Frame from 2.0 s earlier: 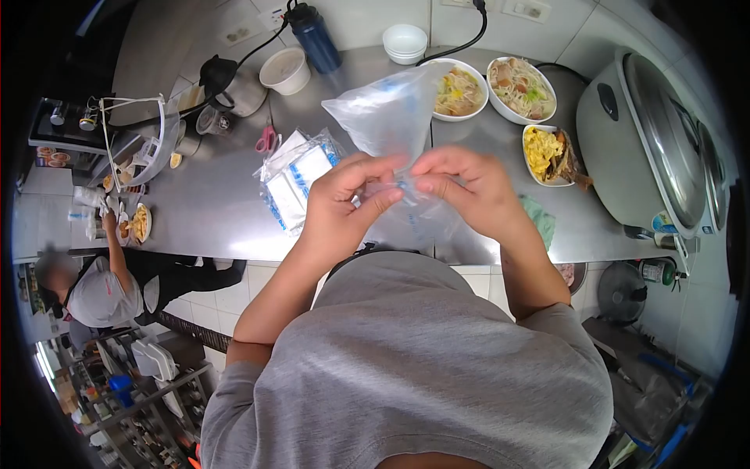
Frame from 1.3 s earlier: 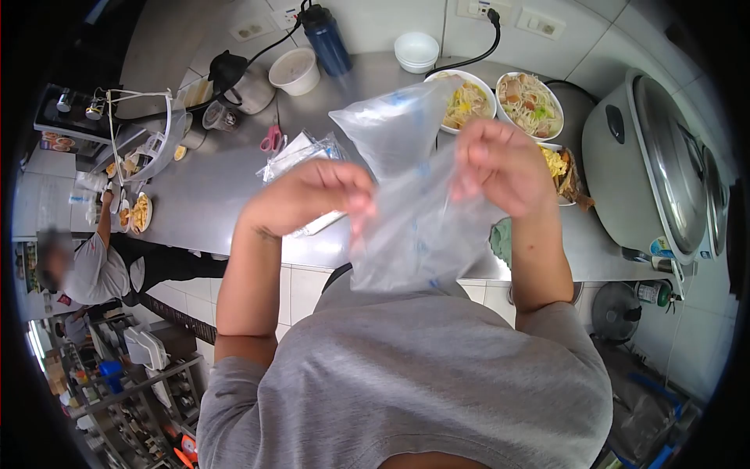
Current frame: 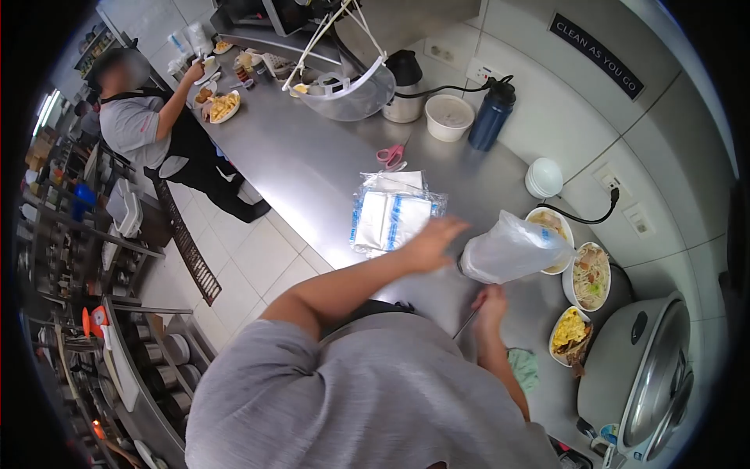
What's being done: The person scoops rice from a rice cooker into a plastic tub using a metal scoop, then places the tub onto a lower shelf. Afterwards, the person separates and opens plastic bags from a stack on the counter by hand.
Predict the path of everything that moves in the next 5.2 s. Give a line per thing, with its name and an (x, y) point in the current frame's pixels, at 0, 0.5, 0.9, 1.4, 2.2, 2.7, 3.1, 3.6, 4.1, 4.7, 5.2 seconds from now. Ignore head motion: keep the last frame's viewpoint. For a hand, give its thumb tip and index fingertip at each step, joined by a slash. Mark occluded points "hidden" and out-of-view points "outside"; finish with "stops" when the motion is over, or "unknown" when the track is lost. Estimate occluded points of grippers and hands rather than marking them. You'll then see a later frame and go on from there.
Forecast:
clear plastic bag: hidden hidden hidden hidden (386, 262) (386, 256) (407, 280) (462, 293) (497, 314) (513, 250) (539, 249)
clear plastic bag: hidden hidden hidden hidden hidden hidden hidden hidden hidden (471, 323) (479, 285)
left hand: (451, 259)/(466, 226) (375, 264)/(379, 245) (385, 236)/(385, 201) (404, 271)/(406, 263) (372, 282)/(377, 274) (377, 264)/(379, 245) (395, 263)/(394, 260) (455, 275)/(449, 266) (487, 263)/(481, 272) (475, 242)/(479, 239) (471, 247)/(473, 241)
right hand: (489, 281)/(484, 280) (417, 221)/(419, 210) (401, 228)/(408, 217) (425, 281)/(433, 274) (416, 263)/(419, 249) (392, 261)/(391, 238) (421, 270)/(427, 265) (471, 280)/(475, 277) (487, 329)/(485, 325) (523, 258)/(518, 255) (520, 294)/(535, 286)

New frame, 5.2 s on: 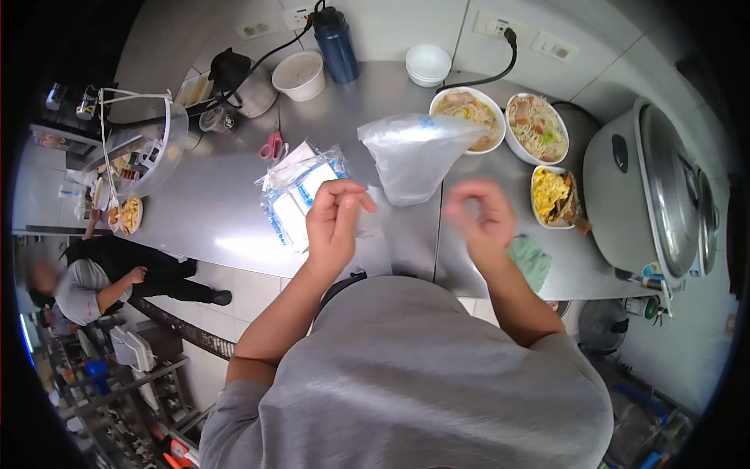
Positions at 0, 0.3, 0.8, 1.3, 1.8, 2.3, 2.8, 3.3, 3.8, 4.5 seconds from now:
clear plastic bag: (373, 234) (415, 249) (427, 251) (442, 281) (436, 209) (416, 158) (413, 145) (419, 149) stops
clear plastic bag: hidden hidden hidden hidden hidden hidden hidden hidden (315, 214) (295, 239)
green cloth: (530, 261) (530, 261) (530, 261) (530, 261) (530, 261) (530, 261) (530, 261) (485, 251) (448, 262) (448, 262)
left hand: (354, 195)/(357, 184) (371, 252)/(361, 177) (415, 230)/(407, 214) (388, 205)/(388, 221) (372, 124)/(385, 124) (391, 165)/(392, 163) (415, 195)/(402, 157) (318, 216)/(303, 187) (317, 215)/(304, 184) (304, 222)/(304, 211)
right hand: (443, 205)/(456, 185) (407, 234)/(407, 212) (417, 221)/(424, 218) (466, 269)/(449, 253) (475, 113)/(459, 113) (422, 149)/(420, 151) (436, 185)/(433, 184) (490, 251)/(494, 246) (331, 203)/(331, 193) (308, 217)/(313, 213)

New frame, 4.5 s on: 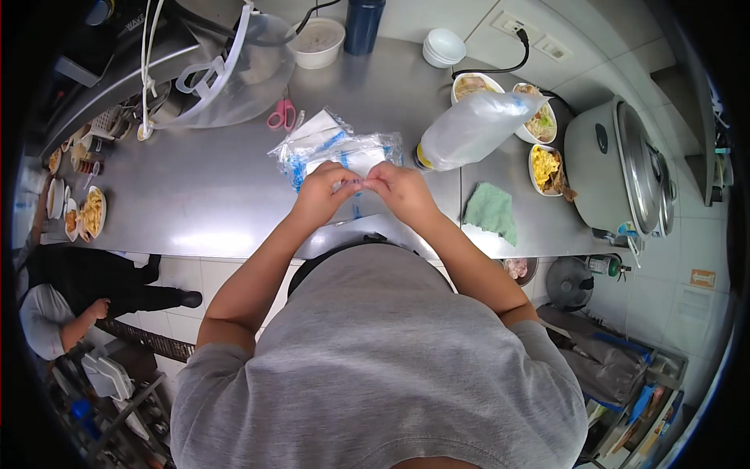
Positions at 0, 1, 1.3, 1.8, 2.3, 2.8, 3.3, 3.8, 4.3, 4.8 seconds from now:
clear plastic bag: (357, 209) (492, 233) (503, 164) (477, 141) (528, 157) (528, 157) hidden hidden hidden hidden
clear plastic bag: hidden hidden hidden hidden (538, 258) (574, 283) (547, 213) (490, 154) (499, 151) (495, 149)
left hand: (356, 192)/(356, 180) (472, 164)/(468, 186) (465, 106)/(469, 112) (433, 149)/(428, 154) (508, 190)/(503, 180) (531, 228)/(522, 233) (474, 116)/(484, 120) (443, 153)/(440, 151) (476, 180)/(472, 153) (326, 179)/(327, 161)
right hand: (370, 185)/(373, 181) (546, 203)/(534, 211) (523, 94)/(516, 99) (477, 152)/(471, 150) (505, 216)/(509, 202) (569, 228)/(563, 222) (563, 146)/(553, 141) (477, 143)/(469, 143) (481, 165)/(478, 167) (376, 183)/(376, 173)

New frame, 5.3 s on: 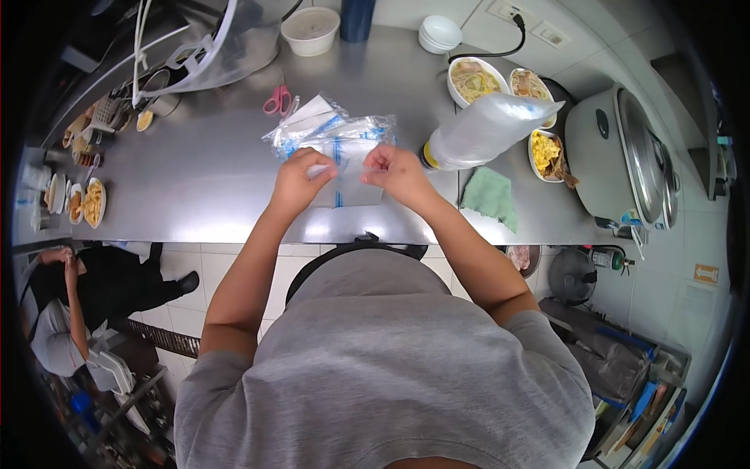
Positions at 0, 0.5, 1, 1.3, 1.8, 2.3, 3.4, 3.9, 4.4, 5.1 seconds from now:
clear plastic bag: (346, 178) (511, 208) (616, 224) (645, 222) (520, 137) (522, 127) (522, 127) hidden hidden hidden
clear plastic bag: hidden hidden hidden hidden hidden (466, 198) (600, 232) (502, 126) (486, 130) (498, 131)
green cloth: (490, 197) (490, 197) (490, 197) (490, 197) (490, 197) (490, 197) (490, 197) (490, 197) (490, 197) (528, 201)
left hand: (332, 176)/(332, 160) (424, 195)/(411, 186) (525, 192)/(519, 193) (538, 181)/(523, 189) (446, 130)/(449, 126) (435, 134)/(428, 137) (530, 171)/(528, 189) (436, 131)/(442, 135) (418, 146)/(411, 142) (362, 183)/(350, 167)
right hand: (365, 180)/(372, 171) (464, 199)/(466, 195) (586, 196)/(580, 176) (583, 195)/(573, 193) (500, 121)/(489, 122) (515, 145)/(513, 141) (592, 197)/(578, 189) (488, 125)/(477, 129) (476, 149)/(476, 138) (519, 196)/(524, 186)

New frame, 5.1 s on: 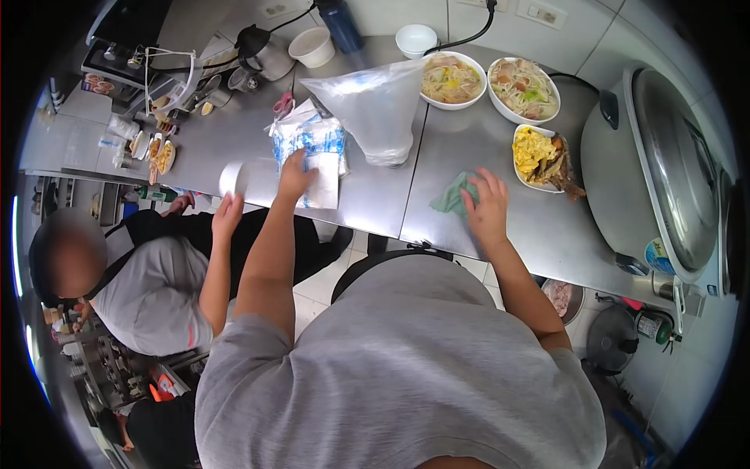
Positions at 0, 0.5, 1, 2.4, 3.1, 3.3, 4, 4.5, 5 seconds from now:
clear plastic bag: hidden hidden (255, 152) (272, 121) (276, 91) (276, 91) (276, 91) hidden hidden
clear plastic bag: hidden hidden hidden hidden (337, 179) (319, 172) (345, 183) (421, 128) (443, 146)
green cloth: (458, 195) (451, 192) (394, 177) stops
left hand: (315, 167)/(307, 153) (300, 132)/(297, 128) (269, 146)/(270, 137) (303, 77)/(319, 80) (335, 111)/(340, 115) (288, 119)/(295, 117) (266, 124)/(272, 130) (367, 119)/(374, 120) (343, 128)/(348, 124)
right hand: (465, 194)/(472, 181) (451, 202)/(456, 189) (289, 148)/(293, 139) (415, 53)/(410, 58) (413, 140)/(428, 138) (301, 148)/(315, 128) (320, 142)/(322, 150) (417, 118)/(417, 120) (428, 145)/(429, 150)

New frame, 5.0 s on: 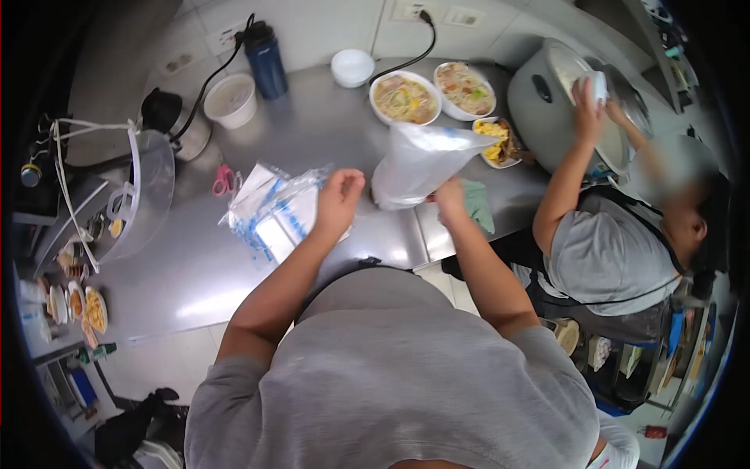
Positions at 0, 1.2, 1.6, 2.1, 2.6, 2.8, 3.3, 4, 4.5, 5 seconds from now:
clear plastic bag: (422, 164) (435, 154) (435, 154) hidden hidden hidden hidden hidden hidden hidden
clear plastic bag: hidden (331, 341) (442, 301) (424, 160) (363, 257) (363, 257) (363, 257) hidden hidden hidden
clear plastic bag: hidden hidden hidden hidden hidden (300, 373) (242, 429) (417, 156) (401, 150) (404, 150)
left hand: (354, 183)/(354, 177) (341, 272)/(313, 273) (400, 190)/(401, 209) (377, 168)/(373, 168) (369, 255)/(355, 237) (290, 296)/(279, 270) (217, 337)/(235, 341) (383, 155)/(390, 154) (352, 165)/(342, 153) (297, 236)/(293, 228)
right hand: (434, 170)/(431, 174) (371, 256)/(371, 253) (509, 239)/(487, 231) (426, 160)/(424, 157) (369, 252)/(370, 222) (329, 265)/(317, 250) (303, 343)/(294, 328) (449, 133)/(439, 132) (415, 154)/(411, 153) (358, 234)/(354, 215)

